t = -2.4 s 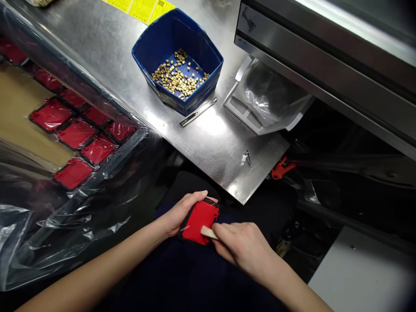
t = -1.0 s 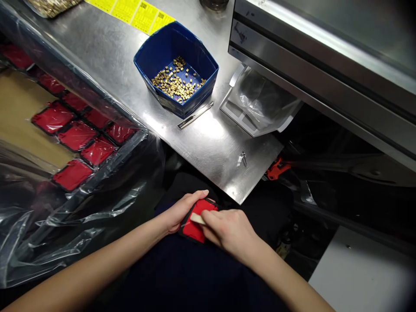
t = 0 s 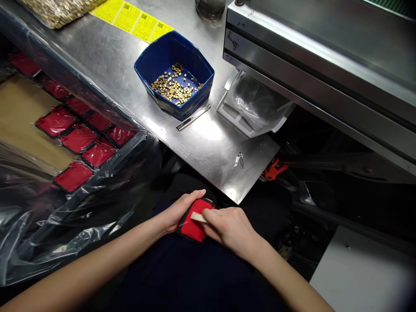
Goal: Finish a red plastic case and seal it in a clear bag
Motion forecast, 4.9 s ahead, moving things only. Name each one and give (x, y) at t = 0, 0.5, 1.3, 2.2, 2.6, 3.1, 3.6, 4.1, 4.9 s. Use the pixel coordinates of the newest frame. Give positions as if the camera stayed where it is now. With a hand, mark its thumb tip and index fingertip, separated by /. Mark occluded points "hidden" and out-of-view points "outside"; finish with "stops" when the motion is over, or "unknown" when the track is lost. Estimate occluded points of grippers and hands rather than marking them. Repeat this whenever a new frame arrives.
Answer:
red plastic case with black rim: (196, 220) (194, 220) (197, 230) (178, 237) (174, 236) (208, 287) (197, 232) (216, 258) (228, 234)
beige half-round scraper: (200, 218) (217, 201) (213, 151) stops
orange air blow gun: (274, 170) (274, 170) (268, 171) (206, 217) (215, 221) (229, 233) (232, 231) (225, 219) (268, 182)
left hand: (206, 190)/(210, 205) (199, 188)/(208, 205) (179, 190)/(189, 186) (167, 199)/(178, 189) (157, 202)/(176, 187) (180, 267)/(190, 196) (188, 211)/(164, 171) (185, 245)/(214, 207) (194, 195)/(203, 190)
right hand: (205, 226)/(210, 230) (214, 194)/(213, 194) (276, 174)/(272, 162) (212, 228)/(218, 222) (216, 229)/(225, 224) (240, 240)/(248, 240) (232, 240)/(244, 240) (228, 231)/(235, 223) (278, 183)/(272, 170)

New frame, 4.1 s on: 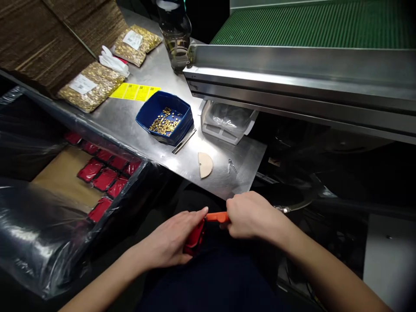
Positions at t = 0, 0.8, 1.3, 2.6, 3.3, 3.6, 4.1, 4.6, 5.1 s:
red plastic case with black rim: (194, 236) (196, 225) (198, 223) (238, 183) stops
orange air blow gun: (220, 218) (271, 180) (272, 168) stops
small clear plastic bag: hidden hidden hidden (231, 138) (255, 195) (243, 184) (250, 187) (255, 201) (239, 210)
left hand: (192, 251)/(206, 208) (190, 202)/(201, 199) (190, 201)/(201, 197) (218, 138)/(214, 145) (245, 203)/(243, 191) (235, 181)/(234, 188) (254, 211)/(259, 204) (256, 225)/(249, 217) (227, 196)/(226, 205)
right hand: (224, 229)/(234, 222) (279, 179)/(270, 169) (281, 177)/(278, 164) (248, 190)/(237, 194) (250, 192)/(242, 195) (256, 196)/(245, 196) (255, 201)/(254, 209) (255, 207)/(251, 220) (249, 220)/(256, 236)

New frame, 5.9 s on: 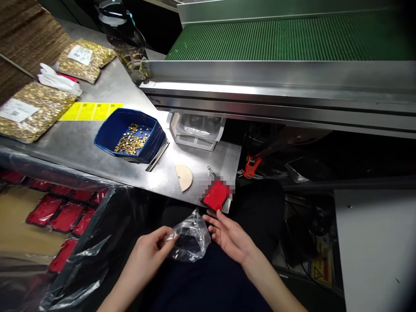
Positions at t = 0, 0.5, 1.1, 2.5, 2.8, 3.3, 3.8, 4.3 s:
red plastic case with black rim: (216, 195) (242, 201) (234, 239) (225, 221) (234, 212) (235, 210) (218, 231) (203, 233)
small clear plastic bag: (190, 238) (205, 231) (219, 214) (220, 217) (231, 210) (233, 213) (218, 228) (214, 234)
left hand: (178, 235)/(175, 245) (187, 228)/(181, 244) (208, 226)/(212, 225) (235, 238)/(240, 239) (228, 228)/(233, 219) (241, 265)/(250, 271) (213, 217)/(218, 209) (197, 218)/(205, 219)
right hand: (217, 211)/(208, 214) (248, 215)/(245, 211) (237, 247)/(239, 253) (232, 243)/(228, 242) (239, 224)/(234, 218) (243, 215)/(238, 212) (227, 231)/(224, 226) (254, 212)/(248, 205)

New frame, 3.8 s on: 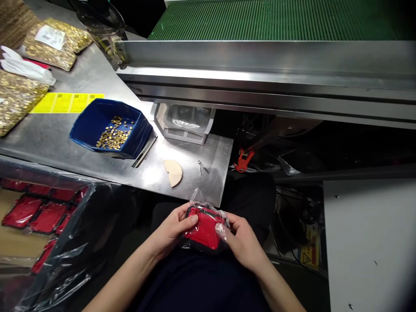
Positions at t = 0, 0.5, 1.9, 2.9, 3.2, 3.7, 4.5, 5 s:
red plastic case with black rim: (205, 228) (192, 230) (207, 229) (197, 230) (194, 241) (197, 254) (194, 249) (197, 242)
small clear plastic bag: (205, 224) (202, 230) (213, 233) (200, 228) (194, 239) (196, 252) (195, 246) (197, 242)
left hand: (200, 214)/(207, 205) (185, 215)/(194, 216) (211, 266)/(208, 205) (214, 227)/(212, 215) (202, 211)/(204, 217) (206, 217)/(209, 224) (202, 226)/(202, 226) (207, 239)/(205, 203)
right hand: (214, 227)/(212, 222) (243, 206)/(237, 200) (208, 232)/(210, 236) (206, 216)/(207, 219) (213, 220)/(210, 213) (206, 227)/(201, 221) (213, 240)/(201, 220) (214, 230)/(212, 234)

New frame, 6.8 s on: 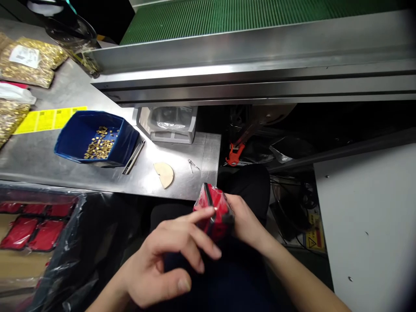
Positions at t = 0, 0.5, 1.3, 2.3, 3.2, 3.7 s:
red plastic case with black rim: (214, 212) (192, 219) (190, 231) (186, 243) (184, 242) (177, 263)
small clear plastic bag: (214, 211) (192, 219) (189, 236) (186, 244) (185, 245) (178, 263)
left hand: (194, 278)/(206, 270) (203, 249)/(204, 220) (176, 207)/(193, 192) (185, 197)/(198, 207) (183, 204)/(189, 216) (172, 308)/(193, 244)
right hand: (210, 210)/(205, 216) (201, 222)/(202, 224) (206, 221)/(207, 234) (188, 255)/(194, 267) (190, 277)/(191, 270) (186, 269)/(187, 267)

